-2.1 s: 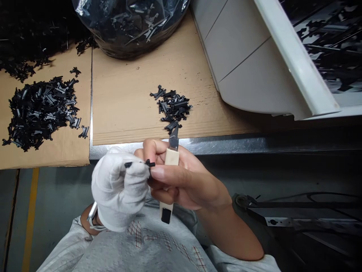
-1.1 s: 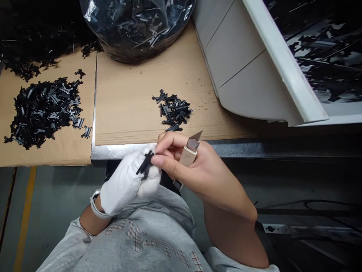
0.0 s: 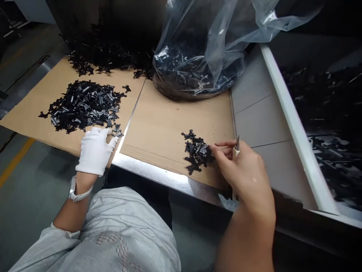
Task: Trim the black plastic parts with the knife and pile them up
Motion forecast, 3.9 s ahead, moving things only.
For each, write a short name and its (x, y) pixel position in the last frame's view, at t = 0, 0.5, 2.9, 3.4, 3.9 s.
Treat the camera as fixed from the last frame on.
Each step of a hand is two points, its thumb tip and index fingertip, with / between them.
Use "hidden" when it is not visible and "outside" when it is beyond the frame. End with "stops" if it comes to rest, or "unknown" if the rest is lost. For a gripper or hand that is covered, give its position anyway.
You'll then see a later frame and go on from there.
cream-handled utility knife: (236, 153) (173, 163) (186, 201) (221, 202) (217, 197)
small black plastic part: hidden (134, 147) (181, 195) (180, 198) (177, 198)
left hand: (114, 137)/(108, 132) (134, 151)/(128, 156) unknown
right hand: (207, 144)/(217, 150) (152, 155)/(153, 147) (180, 199)/(171, 174) (195, 192)/(179, 183) (190, 185)/(192, 197)

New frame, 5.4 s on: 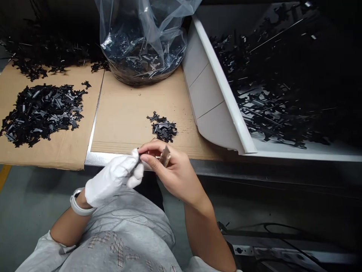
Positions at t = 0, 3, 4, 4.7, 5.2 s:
cream-handled utility knife: (164, 158) (179, 172) (189, 130) (162, 162) (171, 165)
small black plastic part: (136, 164) (147, 181) hidden hidden hidden
small black plastic part: hidden hidden hidden (137, 166) (144, 161)
left hand: (132, 147)/(136, 168) (145, 163)/(130, 197) (78, 126)/(75, 130) (144, 164)/(141, 156) (133, 161)/(134, 151)
right hand: (142, 155)/(137, 153) (155, 172)/(142, 171) (167, 126)/(174, 127) (142, 152)/(138, 152) (147, 157)/(151, 156)

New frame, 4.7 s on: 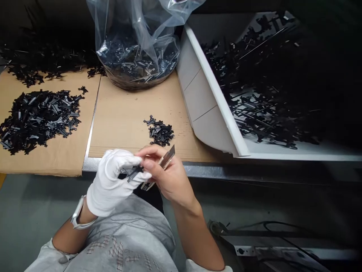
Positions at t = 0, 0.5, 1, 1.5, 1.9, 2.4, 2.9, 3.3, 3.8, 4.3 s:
cream-handled utility knife: (159, 168) (168, 170) (152, 176) (147, 188) (147, 191) (143, 190) (145, 191) (161, 185) (159, 171) (178, 131)
small black plastic part: (135, 172) (142, 166) (137, 170) (138, 185) (138, 189) (136, 191) (136, 191) (135, 180) (136, 171) (162, 130)
left hand: (142, 170)/(139, 162) (130, 167)/(131, 156) (131, 159)/(135, 177) (138, 172)/(147, 191) unknown
right hand: (139, 158)/(135, 157) (144, 163)/(148, 161) (148, 180)/(145, 143) (138, 192)/(125, 164) (137, 198)/(125, 170) (136, 196)/(124, 172) (135, 196)/(125, 171) (145, 194)/(134, 162) (137, 165)/(137, 167) (164, 132)/(168, 133)

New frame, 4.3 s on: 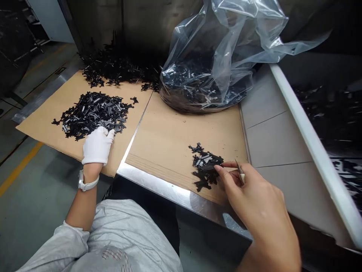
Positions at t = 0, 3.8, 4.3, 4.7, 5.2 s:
cream-handled utility knife: (241, 175) (222, 237) (217, 236) (267, 256) (254, 241)
right hand: (218, 169)/(222, 171) (206, 241)/(195, 198) (200, 231)/(195, 208) (222, 249)/(211, 213) (215, 214)/(206, 208)

